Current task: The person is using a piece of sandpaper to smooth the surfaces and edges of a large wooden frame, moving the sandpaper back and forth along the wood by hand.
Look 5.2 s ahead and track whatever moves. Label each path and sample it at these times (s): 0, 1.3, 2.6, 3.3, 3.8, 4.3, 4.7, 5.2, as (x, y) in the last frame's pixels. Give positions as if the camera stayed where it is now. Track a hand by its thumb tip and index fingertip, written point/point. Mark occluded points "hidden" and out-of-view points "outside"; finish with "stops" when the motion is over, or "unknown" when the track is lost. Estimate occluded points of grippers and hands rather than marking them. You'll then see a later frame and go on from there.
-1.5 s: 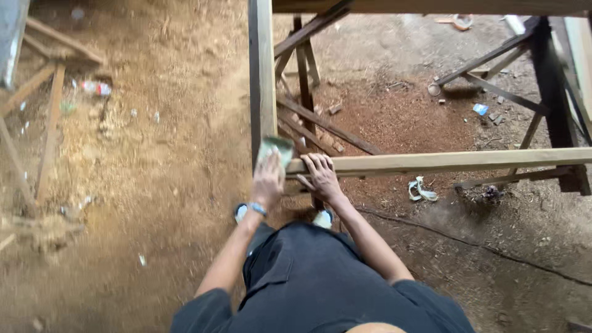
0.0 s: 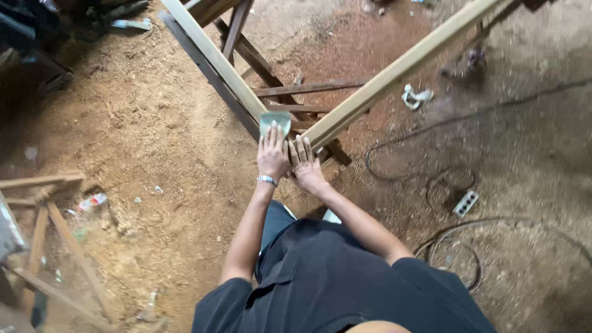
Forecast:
green sandpaper sheet: (275, 125) (245, 102) (252, 104) (254, 105) (246, 91) (236, 88) (241, 96) (221, 70)
left hand: (286, 144)/(278, 127) (247, 121)/(250, 106) (249, 128)/(259, 113) (254, 130)/(264, 111) (243, 110)/(255, 98) (231, 105)/(246, 96) (238, 116)/(250, 103) (226, 89)/(233, 76)
right hand: (287, 176)/(292, 145) (263, 168)/(282, 141) (258, 152)/(288, 148) (267, 153)/(288, 137) (263, 145)/(284, 133) (259, 149)/(283, 136) (256, 150)/(279, 134) (245, 145)/(273, 133)

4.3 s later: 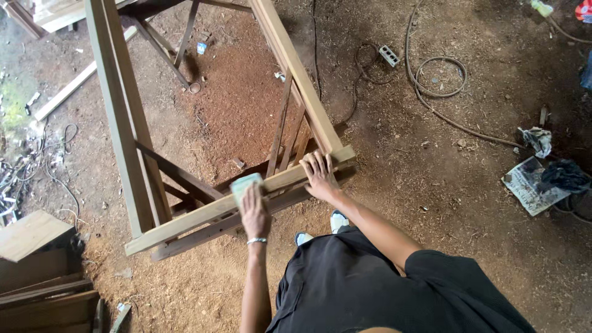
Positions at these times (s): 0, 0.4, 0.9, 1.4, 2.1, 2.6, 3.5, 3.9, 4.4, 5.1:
green sandpaper sheet: (247, 189) (257, 185) (220, 203) (184, 219) (164, 225) (165, 237) (134, 231) (145, 237) (140, 234) (150, 214)
left hand: (263, 198)/(257, 181) (276, 192)/(265, 179) (242, 202)/(229, 194) (203, 222)/(192, 211) (183, 230)/(174, 218) (184, 242)/(175, 229) (154, 231)/(145, 221) (161, 245)/(154, 230) (155, 245)/(149, 229) (165, 227)/(161, 212)
right hand: (306, 189)/(302, 159) (307, 191)/(300, 162) (300, 201)/(297, 167) (273, 194)/(277, 173) (239, 210)/(242, 197) (245, 214)/(247, 196) (245, 198)/(253, 188) (206, 212)/(208, 201) (182, 226)/(187, 214) (190, 218)/(193, 210)

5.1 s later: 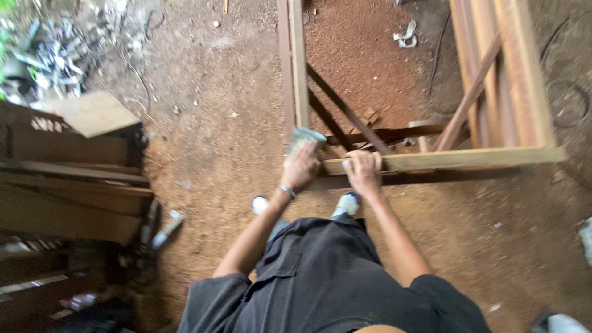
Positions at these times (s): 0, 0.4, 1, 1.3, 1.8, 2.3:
green sandpaper sheet: (305, 143) (306, 125) (291, 132) (276, 92) (224, 113) (203, 98)
left hand: (317, 162)/(315, 145) (312, 147)/(318, 128) (291, 152)/(301, 136) (281, 109)/(287, 95) (211, 128)/(227, 122) (198, 115)/(213, 105)
right hand: (346, 160)/(349, 153) (305, 164)/(322, 149) (274, 173)/(301, 155) (255, 171)/(283, 150) (207, 158)/(239, 157) (189, 154)/(220, 159)

